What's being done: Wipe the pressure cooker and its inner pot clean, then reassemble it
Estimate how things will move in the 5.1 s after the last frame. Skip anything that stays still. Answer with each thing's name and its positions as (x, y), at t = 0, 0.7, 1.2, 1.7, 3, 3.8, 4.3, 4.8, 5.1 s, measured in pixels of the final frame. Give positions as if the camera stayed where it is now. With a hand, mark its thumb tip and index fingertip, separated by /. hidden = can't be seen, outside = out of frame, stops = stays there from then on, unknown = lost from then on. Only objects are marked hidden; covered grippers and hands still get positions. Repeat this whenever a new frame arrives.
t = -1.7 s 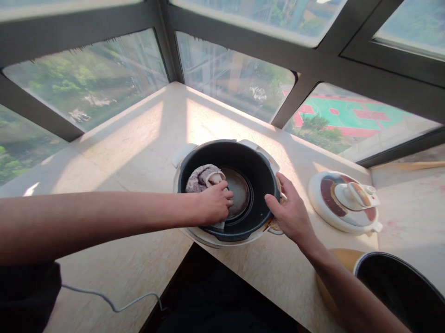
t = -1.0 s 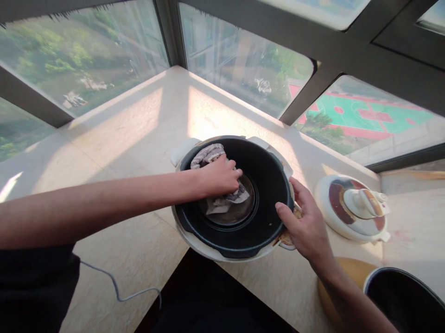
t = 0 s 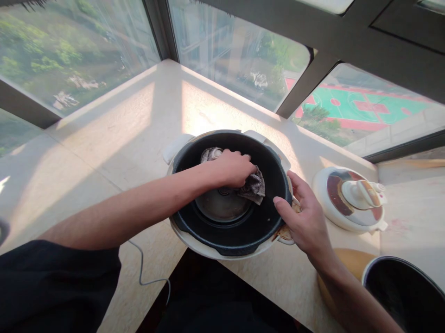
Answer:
grey patterned cloth: (238, 178) (244, 178) (242, 193) hidden (266, 193) (234, 185) (234, 151) (234, 158) (229, 162)
left hand: (243, 177)/(250, 173) (240, 177)/(250, 173) (238, 191)/(255, 192) unknown
right hand: (275, 196)/(286, 171) (275, 195)/(285, 170) (275, 193)/(281, 168) (276, 194)/(280, 168) (285, 190)/(280, 171) (292, 189)/(285, 170) (288, 188)/(285, 170) (289, 190)/(284, 170) (291, 191)/(285, 171)

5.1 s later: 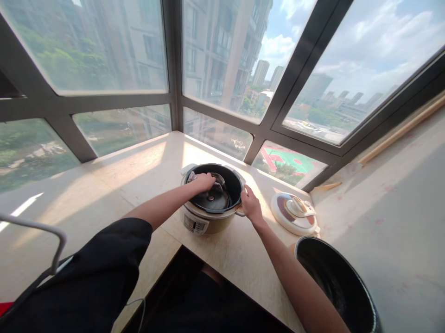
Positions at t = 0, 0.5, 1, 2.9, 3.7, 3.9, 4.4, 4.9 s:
grey patterned cloth: (212, 182) (205, 193) (195, 171) (228, 169) (174, 177) (173, 186) (174, 203) (171, 184)
left hand: (211, 186)/(213, 183) (213, 191)/(213, 185) (212, 173)/(212, 172) (219, 161)/(220, 161) (174, 177)/(173, 175) (175, 187)/(175, 187) (178, 206)/(180, 203) (175, 188)/(175, 188)

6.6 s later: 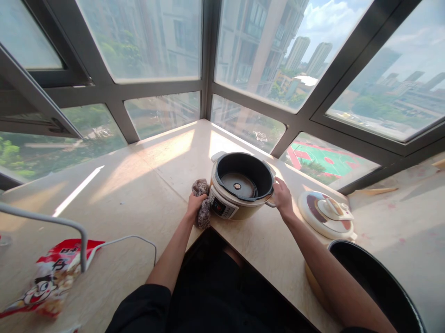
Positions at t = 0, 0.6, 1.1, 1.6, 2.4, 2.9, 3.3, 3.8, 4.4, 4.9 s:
grey patterned cloth: (202, 203) (223, 207) (238, 226) (237, 233) (289, 261) (281, 247) (279, 247) (251, 235) (267, 217) (279, 209)
left hand: (206, 196)/(205, 192) (220, 209)/(218, 195) (238, 228)/(245, 217) (238, 234)/(245, 222) (296, 244)/(290, 232) (275, 216)/(271, 200) (285, 198)/(277, 182) (283, 195)/(278, 192) (270, 212)/(268, 209) (264, 221)/(268, 214)
right hand: (275, 183)/(272, 177) (274, 183)/(272, 176) (273, 183)/(271, 177) (276, 187)/(271, 185) (290, 253)/(288, 239) (283, 237)/(281, 230) (282, 237)/(281, 228) (250, 221)/(258, 208) (270, 208)/(276, 195) (283, 201)/(287, 188)

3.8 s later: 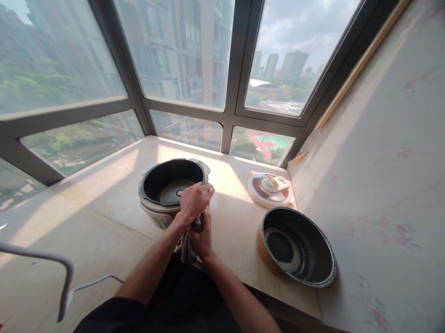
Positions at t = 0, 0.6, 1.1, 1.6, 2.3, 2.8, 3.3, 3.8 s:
grey patterned cloth: (193, 239) (210, 214) (217, 203) (221, 209) (226, 194) (220, 200) (206, 227) (201, 231)
pressure cooker body: (175, 191) (173, 196) (171, 199) (178, 200) (187, 194) stops
left hand: (212, 189)/(212, 187) (201, 209)/(202, 207) (188, 221)/(194, 213) (162, 203)/(131, 203) (160, 198)/(145, 186) (155, 189)/(156, 173) (152, 181)/(159, 168) (151, 191)/(135, 189)
right hand: (189, 225)/(198, 209) (209, 204)/(215, 190) (216, 194)/(221, 181) (218, 201)/(206, 188) (223, 182)/(220, 171) (216, 184)/(217, 175) (210, 209)/(209, 202) (204, 212)/(208, 202)

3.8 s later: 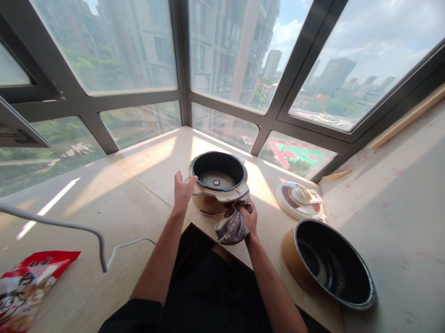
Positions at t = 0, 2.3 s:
pressure cooker body: (218, 182) (203, 188)
left hand: (197, 175)/(181, 170) (191, 193)/(174, 188)

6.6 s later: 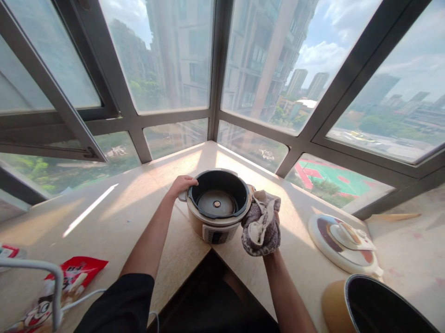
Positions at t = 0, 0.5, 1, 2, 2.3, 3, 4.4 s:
grey patterned cloth: hidden hidden hidden (271, 227) (275, 233) (277, 274) (245, 254)
left hand: (198, 184)/(195, 186) (203, 179)/(201, 183) (204, 177)/(203, 180) stops

